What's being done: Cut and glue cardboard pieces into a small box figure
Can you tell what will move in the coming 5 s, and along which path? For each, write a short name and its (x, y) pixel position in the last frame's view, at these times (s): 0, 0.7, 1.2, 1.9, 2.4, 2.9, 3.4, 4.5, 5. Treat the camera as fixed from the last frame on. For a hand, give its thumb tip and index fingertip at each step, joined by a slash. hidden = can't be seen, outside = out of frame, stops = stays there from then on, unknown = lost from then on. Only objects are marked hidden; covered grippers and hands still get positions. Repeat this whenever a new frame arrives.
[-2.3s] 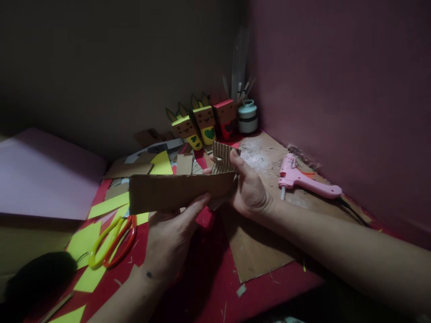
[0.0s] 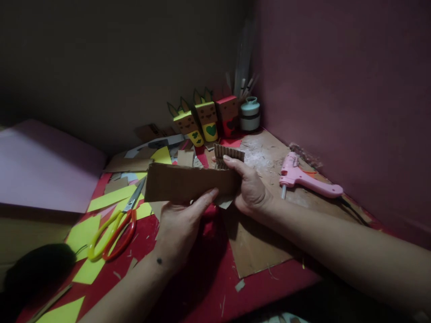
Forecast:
long flat cardboard strip: (191, 183) (184, 186) (184, 189) (188, 192) (187, 191) (199, 186) hidden (197, 199) (200, 183)
folded corrugated cardboard piece: (228, 158) (224, 161) (227, 161) (224, 167) (223, 165) (227, 166) (230, 169) (228, 170) (226, 168)
left hand: (216, 188)/(222, 195) (212, 189)/(212, 195) (211, 190)/(214, 197) (215, 192)/(211, 198) (216, 194)/(214, 194) (231, 201)/(229, 204) unknown
right hand: (224, 155)/(218, 159) (240, 140)/(210, 154) (232, 148)/(217, 153) (226, 163)/(217, 156) (223, 159)/(218, 154) (229, 162)/(221, 157) (230, 161)/(222, 158) (230, 161)/(222, 158) (229, 165)/(226, 162)

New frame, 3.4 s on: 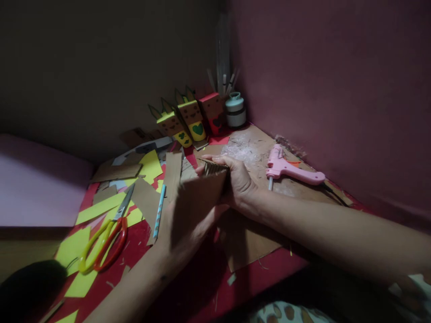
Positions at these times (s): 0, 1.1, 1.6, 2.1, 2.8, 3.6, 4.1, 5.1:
long flat cardboard strip: hidden (182, 201) (184, 184) (201, 165) (189, 165) (158, 224) stops
folded corrugated cardboard piece: (214, 167) (213, 168) (211, 167) hidden hidden (215, 170) (209, 172) (203, 180)
light blue patterned pencil: (160, 212) (160, 212) (160, 212) (160, 212) (160, 212) (161, 203) (162, 200) hidden
right hand: (213, 159)/(206, 157) (215, 159)/(207, 157) (214, 163)/(210, 161) (216, 165)/(213, 165) (214, 169)/(212, 168) (222, 151)/(210, 158) (219, 146)/(205, 157) (204, 151)/(192, 172)

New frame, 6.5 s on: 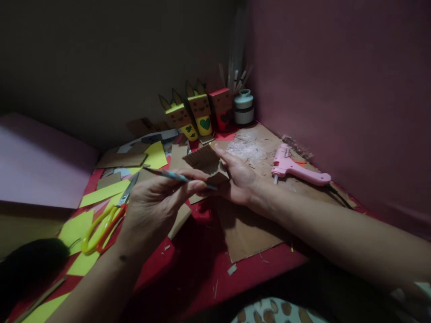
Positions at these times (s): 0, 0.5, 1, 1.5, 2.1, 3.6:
folded corrugated cardboard piece: (207, 165) (222, 168) stops
light blue patterned pencil: (180, 178) (209, 169) (209, 166) (211, 164) (214, 163) (215, 164)
left hand: (202, 180)/(208, 178) (224, 172)/(223, 175) (224, 177)/(223, 175) (223, 176)/(222, 174) (223, 176)/(222, 176) (223, 177)/(222, 178)
right hand: (212, 146)/(201, 160) (237, 175)/(228, 171) (234, 179)/(224, 184) (233, 179)/(223, 184) (229, 179)/(223, 184) (232, 179)/(224, 183)

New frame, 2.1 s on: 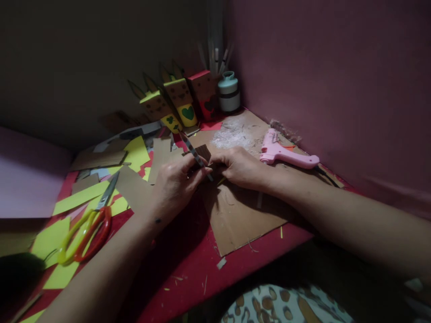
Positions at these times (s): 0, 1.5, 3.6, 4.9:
light blue patterned pencil: (195, 155) (197, 156) (197, 143) hidden
left hand: (207, 168)/(207, 169) (208, 169)/(206, 170) (210, 203)/(240, 188) unknown
right hand: (215, 171)/(209, 177) (219, 171)/(210, 176) (209, 178)/(211, 181) (207, 173)/(199, 166)

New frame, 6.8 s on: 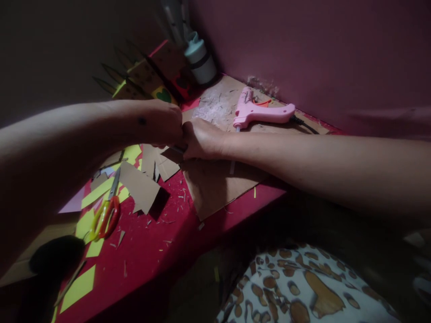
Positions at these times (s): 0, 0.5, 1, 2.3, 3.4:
folded corrugated cardboard piece: hidden hidden (183, 149) (170, 143) (170, 132)
light blue patterned pencil: (176, 149) hidden hidden (142, 163) (142, 167)
right hand: (186, 155)/(178, 144) (185, 155)/(180, 145) (188, 158)/(186, 153) (164, 160)/(179, 150) (182, 150)/(156, 136)

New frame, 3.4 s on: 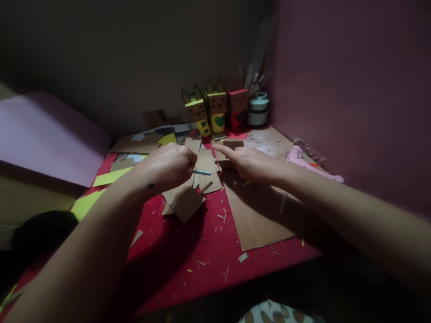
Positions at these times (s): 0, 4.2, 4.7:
folded corrugated cardboard piece: (230, 153) (236, 163) (238, 165)
light blue patterned pencil: (197, 172) hidden (118, 171)
right hand: (233, 171)/(215, 150) (232, 181)/(231, 179) (244, 176)/(240, 177)

